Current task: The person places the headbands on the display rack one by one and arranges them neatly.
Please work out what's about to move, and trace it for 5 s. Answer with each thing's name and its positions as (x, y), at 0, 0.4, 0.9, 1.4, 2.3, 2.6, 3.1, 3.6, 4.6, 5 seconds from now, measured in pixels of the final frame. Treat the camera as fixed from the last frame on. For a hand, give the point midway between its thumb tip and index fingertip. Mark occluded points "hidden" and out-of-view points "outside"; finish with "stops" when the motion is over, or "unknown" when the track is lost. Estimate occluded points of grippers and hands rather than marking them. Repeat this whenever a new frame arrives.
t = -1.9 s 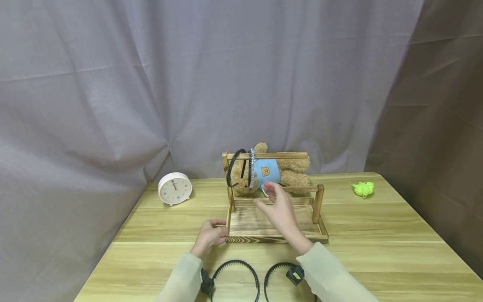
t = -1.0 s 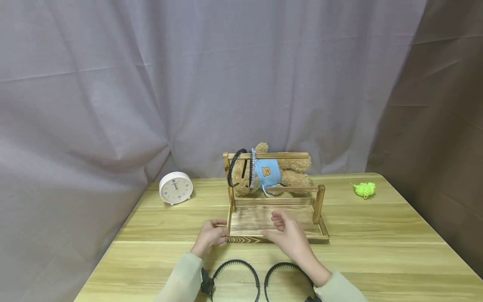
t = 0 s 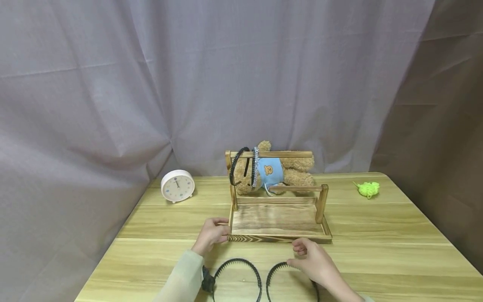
black toothed headband: (286, 263) (286, 263) (286, 263) (288, 260) (284, 244) (281, 234) (277, 220) (275, 207) (274, 191) (273, 186)
right hand: (297, 251) (307, 260) (319, 279) (317, 277) (311, 265) (309, 257) (305, 245) (302, 232) (297, 216) (295, 212)

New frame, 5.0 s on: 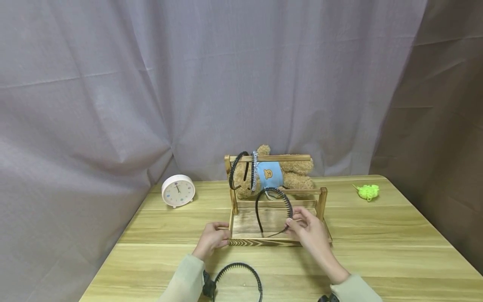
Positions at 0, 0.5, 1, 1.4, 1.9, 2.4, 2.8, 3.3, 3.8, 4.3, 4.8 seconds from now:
black toothed headband: (272, 190) (274, 185) (280, 184) (288, 184) (293, 183) (298, 185) (305, 185) (309, 185) stops
right hand: (294, 215) (293, 213) (297, 212) (302, 211) (306, 213) (310, 213) (316, 214) (320, 215) (321, 214) (325, 216) (330, 222)

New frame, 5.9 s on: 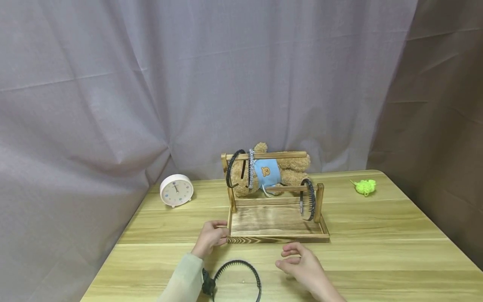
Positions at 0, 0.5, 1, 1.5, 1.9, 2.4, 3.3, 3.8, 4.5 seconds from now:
black toothed headband with bluish beads: (236, 262) (236, 262) (236, 262) (234, 262) (235, 260) (236, 256) (242, 240) (243, 228) (252, 210)
right hand: (288, 254) (273, 268) (263, 281) (263, 282) (262, 277) (262, 276) (268, 261) (270, 252) (279, 239)

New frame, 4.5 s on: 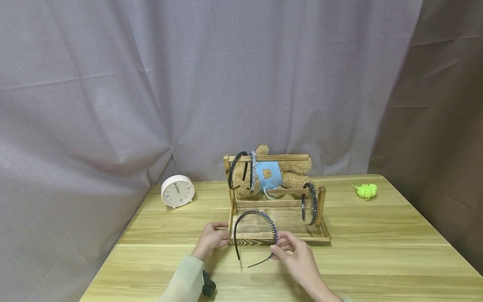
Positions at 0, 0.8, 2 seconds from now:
black toothed headband with bluish beads: (254, 212) (263, 203) hidden
right hand: (280, 241) (288, 232) unknown

